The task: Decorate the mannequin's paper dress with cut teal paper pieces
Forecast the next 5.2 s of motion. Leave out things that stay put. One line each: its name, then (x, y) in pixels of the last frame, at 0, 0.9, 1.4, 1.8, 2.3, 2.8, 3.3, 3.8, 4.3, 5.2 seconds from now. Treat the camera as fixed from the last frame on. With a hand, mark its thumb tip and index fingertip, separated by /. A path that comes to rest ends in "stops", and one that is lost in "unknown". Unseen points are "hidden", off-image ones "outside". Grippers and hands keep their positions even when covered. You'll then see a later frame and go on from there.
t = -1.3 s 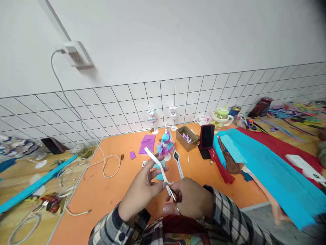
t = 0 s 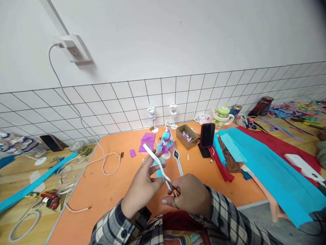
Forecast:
white double-sided tape roll: (153, 157) (156, 149) (135, 141) (146, 151) (148, 154) (143, 157) (143, 155) (146, 156) (148, 157) (149, 153)
small metal scissors: (173, 192) (168, 185) (173, 186) (172, 165) (169, 165) (170, 164) (169, 166) (169, 170) (171, 169) (177, 189)
left hand: (166, 178)/(162, 153) (160, 161)/(161, 158) (139, 148)/(140, 145) (151, 155)/(151, 151) (147, 154)/(151, 148) (144, 155)/(147, 149) (150, 157)/(149, 152) (156, 165)/(150, 148) (158, 167)/(152, 148) (160, 173)/(152, 145)
right hand: (164, 202)/(170, 197) (164, 203)/(169, 195) (166, 189)/(164, 199) (159, 168)/(159, 163) (159, 171)/(158, 169) (162, 165)/(164, 166) (160, 168)/(160, 168) (158, 172)/(162, 169) (163, 171)/(164, 169) (167, 196)/(167, 200)

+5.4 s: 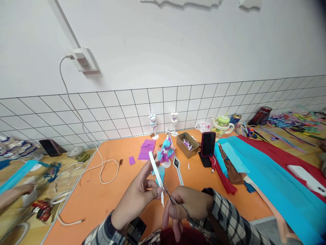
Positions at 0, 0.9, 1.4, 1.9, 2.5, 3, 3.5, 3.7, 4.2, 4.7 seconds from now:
white double-sided tape roll: (155, 167) (157, 168) (156, 167) (151, 164) (147, 163) (146, 167) (144, 167) (151, 166) (147, 167) (148, 166)
small metal scissors: (175, 202) (176, 202) (173, 198) (176, 181) (177, 187) (179, 187) (196, 190) (181, 193) (170, 181) (171, 183)
left hand: (163, 191)/(156, 155) (164, 195)/(157, 156) (163, 195)/(155, 156) (161, 186)/(150, 152) (155, 170)/(156, 162) (154, 173)/(158, 169) (152, 173)/(155, 171) (153, 174)/(157, 174) (153, 172)/(156, 170) (161, 181)/(156, 166)
right hand: (167, 209)/(165, 237) (178, 207)/(183, 242) (175, 205)/(170, 236) (164, 187)/(162, 177) (166, 191)/(162, 179) (168, 190)/(166, 180) (180, 200)/(173, 189) (170, 206)/(167, 200) (157, 190)/(168, 183) (155, 189)/(167, 185)

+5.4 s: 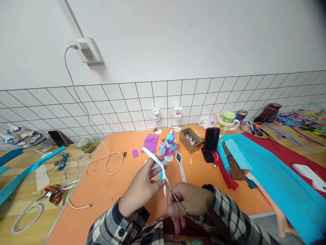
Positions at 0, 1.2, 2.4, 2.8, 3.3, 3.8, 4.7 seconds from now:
small metal scissors: (175, 197) (171, 198) (169, 198) (173, 195) (178, 178) (180, 175) (183, 178)
left hand: (167, 182)/(165, 160) (167, 186)/(168, 160) (163, 165)/(167, 163) (159, 161)/(162, 155) (155, 159)/(159, 157) (166, 173)/(160, 154) (166, 179)/(162, 154)
right hand: (167, 215)/(176, 221) (159, 204)/(163, 205) (155, 201)/(161, 216) (166, 201)/(157, 212) (165, 180)/(164, 167) (168, 174)/(167, 164) (172, 176)/(173, 167)

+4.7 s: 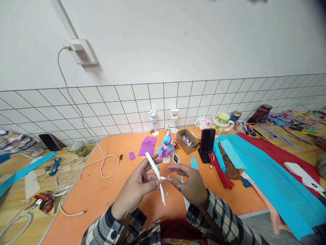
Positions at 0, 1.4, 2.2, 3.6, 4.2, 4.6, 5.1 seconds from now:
white double-sided tape roll: (153, 165) (156, 162) (155, 162) (159, 163) (160, 164) (158, 163) (157, 162)
small metal scissors: (180, 180) (176, 177) (179, 179) (177, 203) (178, 202) (175, 203) (174, 202)
left hand: (163, 181)/(159, 156) (164, 181)/(157, 152) (167, 179)/(154, 151) (170, 190)/(159, 151) (170, 193)/(162, 155) (169, 191)/(158, 152) (170, 191)/(160, 154)
right hand: (169, 178)/(170, 169) (170, 177)/(165, 170) (166, 178)/(166, 164) (167, 223)/(172, 232) (169, 214)/(170, 231) (164, 222)/(166, 220) (161, 215)/(170, 222)

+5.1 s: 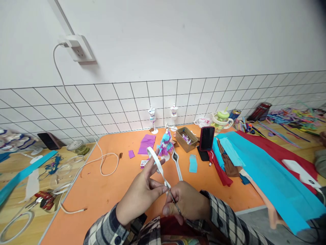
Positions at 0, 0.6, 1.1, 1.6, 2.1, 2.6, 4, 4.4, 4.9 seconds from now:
white double-sided tape roll: (155, 160) (150, 154) (150, 152) (132, 143) (146, 153) (154, 156) (158, 159) (159, 160) (156, 157)
small metal scissors: (173, 199) (169, 199) (165, 199) (162, 198) (174, 173) (175, 174) (173, 200) (174, 201) (170, 201)
left hand: (168, 188)/(158, 151) (155, 161)/(154, 160) (153, 160)/(152, 158) (137, 152)/(135, 151) (148, 158)/(149, 155) (164, 176)/(152, 147) (165, 186)/(153, 149) (164, 190)/(155, 151) (166, 190)/(149, 148)
right hand: (159, 212)/(169, 219) (156, 210)/(159, 216) (152, 208)/(156, 217) (160, 197)/(156, 229) (161, 178)/(160, 175) (165, 177)/(164, 176) (162, 218)/(165, 215) (165, 222)/(169, 224) (156, 214)/(164, 212)

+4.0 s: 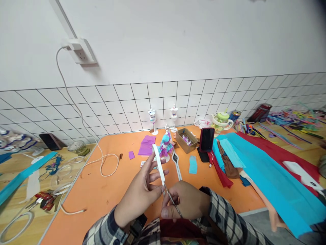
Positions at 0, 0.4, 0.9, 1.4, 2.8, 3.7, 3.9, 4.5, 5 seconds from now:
white double-sided tape roll: (158, 160) (158, 161) (155, 158) (157, 162) (157, 162) (152, 159) (145, 153) (148, 157) (151, 158)
small metal scissors: (172, 201) (173, 202) (170, 202) (169, 201) (170, 202) (168, 202) (166, 202) (173, 179) (171, 177)
left hand: (165, 187)/(153, 150) (164, 190)/(155, 152) (165, 191)/(148, 149) (165, 186)/(144, 151) (166, 187)/(146, 151) (161, 168)/(147, 151) (151, 161)/(136, 147) (156, 169)/(142, 147) (159, 171)/(141, 147)
right hand: (161, 219)/(164, 216) (164, 223)/(168, 225) (156, 215)/(163, 213) (153, 209)/(161, 210) (155, 209)/(166, 215) (155, 208)/(160, 217) (159, 204)/(160, 236) (161, 181)/(160, 176) (162, 179)/(160, 165)

